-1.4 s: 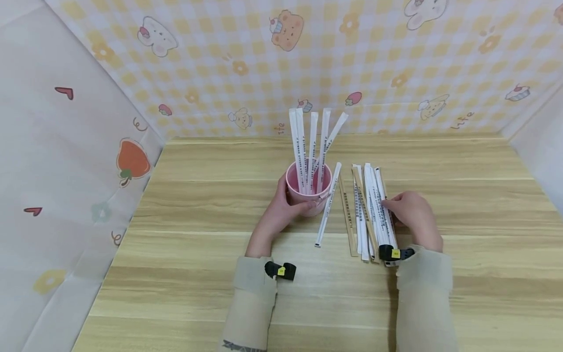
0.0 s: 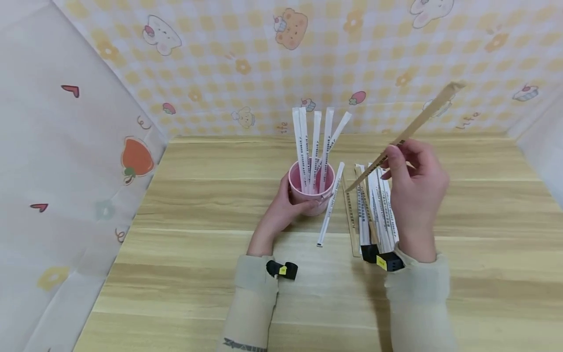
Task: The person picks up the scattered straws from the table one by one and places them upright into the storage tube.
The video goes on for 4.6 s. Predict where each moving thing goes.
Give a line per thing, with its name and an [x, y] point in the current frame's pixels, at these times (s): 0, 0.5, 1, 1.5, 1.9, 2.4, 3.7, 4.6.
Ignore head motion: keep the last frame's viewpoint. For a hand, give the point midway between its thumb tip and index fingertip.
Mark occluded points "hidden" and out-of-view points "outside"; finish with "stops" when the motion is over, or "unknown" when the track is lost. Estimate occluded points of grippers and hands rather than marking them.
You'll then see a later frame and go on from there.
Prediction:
brown paper-wrapped straw: [405, 136] [380, 126] [343, 141] [336, 149] [329, 151] stops
white wrapped straw with black mark: hidden hidden hidden hidden hidden hidden [391, 212] [400, 189]
right hand: [390, 145] [362, 139] [338, 149] [331, 156] [333, 156] [365, 156] [388, 204] [399, 182]

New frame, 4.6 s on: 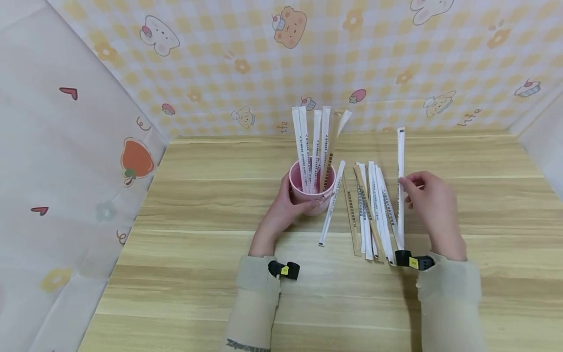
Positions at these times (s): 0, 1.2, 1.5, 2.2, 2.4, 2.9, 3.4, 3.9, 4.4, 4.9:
white wrapped straw with black mark: [401, 188] [390, 130] [392, 130] [352, 143] [343, 146] [338, 153] stops
right hand: [400, 181] [378, 146] [376, 145] [348, 152] [339, 157] [332, 165] [333, 167] [356, 166] [384, 175] [385, 194]

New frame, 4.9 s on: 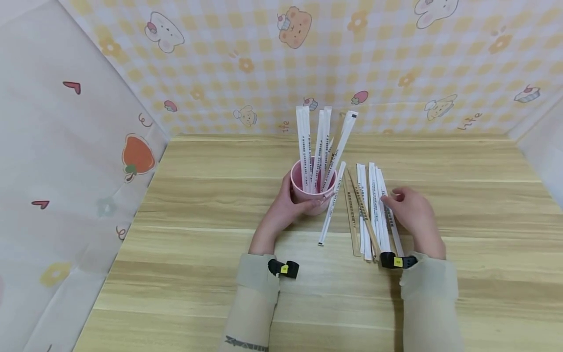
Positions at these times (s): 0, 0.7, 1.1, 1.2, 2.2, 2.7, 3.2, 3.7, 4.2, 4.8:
white paper-wrapped straw: [387, 211] [381, 212] [384, 210] [385, 207] [391, 162] [400, 140] [401, 132] [380, 137] [348, 149] [338, 154]
right hand: [386, 195] [379, 208] [382, 204] [383, 202] [391, 158] [391, 145] [382, 139] [364, 144] [343, 154] [334, 163]

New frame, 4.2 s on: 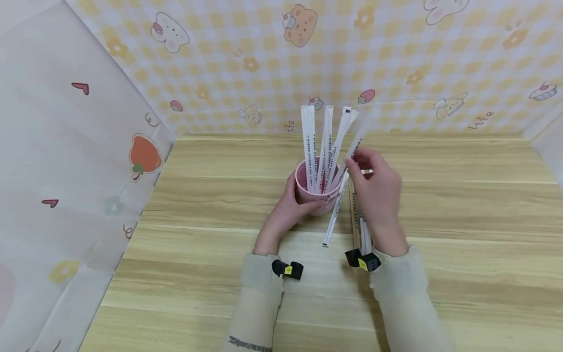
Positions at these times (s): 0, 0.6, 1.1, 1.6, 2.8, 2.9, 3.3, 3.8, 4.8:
white paper-wrapped straw: [354, 150] [344, 154] [341, 152] stops
white paper-wrapped straw: hidden hidden hidden hidden [388, 215] [387, 215] [386, 215] [387, 216] [399, 185]
right hand: [348, 154] [340, 163] [339, 165] [354, 163] [384, 201] [384, 203] [383, 205] [384, 205] [400, 162]

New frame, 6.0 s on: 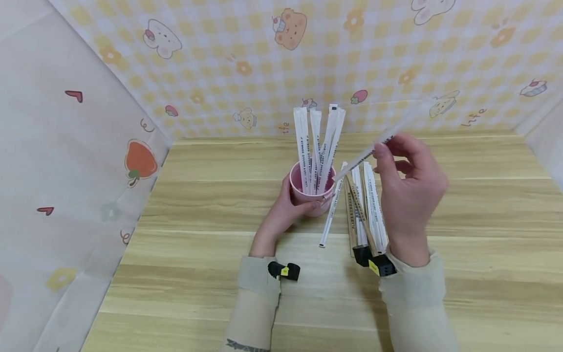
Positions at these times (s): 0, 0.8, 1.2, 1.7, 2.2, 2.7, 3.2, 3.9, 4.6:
white paper-wrapped straw: [385, 140] [345, 154] [338, 157] [338, 155] [335, 152] stops
right hand: [381, 136] [345, 150] [336, 154] [335, 155] [338, 155] [365, 155] [374, 180] [369, 192] [374, 202]

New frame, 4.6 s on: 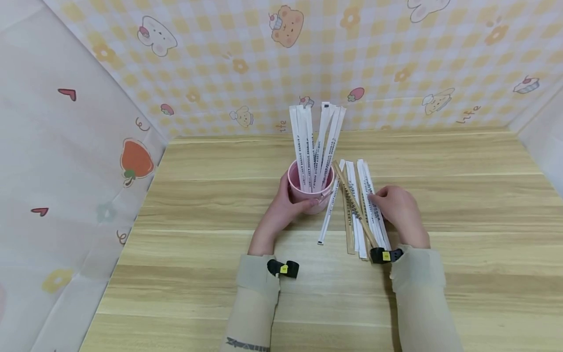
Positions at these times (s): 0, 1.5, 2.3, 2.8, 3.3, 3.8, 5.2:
white paper-wrapped straw: [376, 206] [404, 125] [378, 130] [341, 144] [332, 149] stops
right hand: [371, 199] [383, 137] [355, 141] [335, 151] [329, 160] [328, 163] [357, 165]

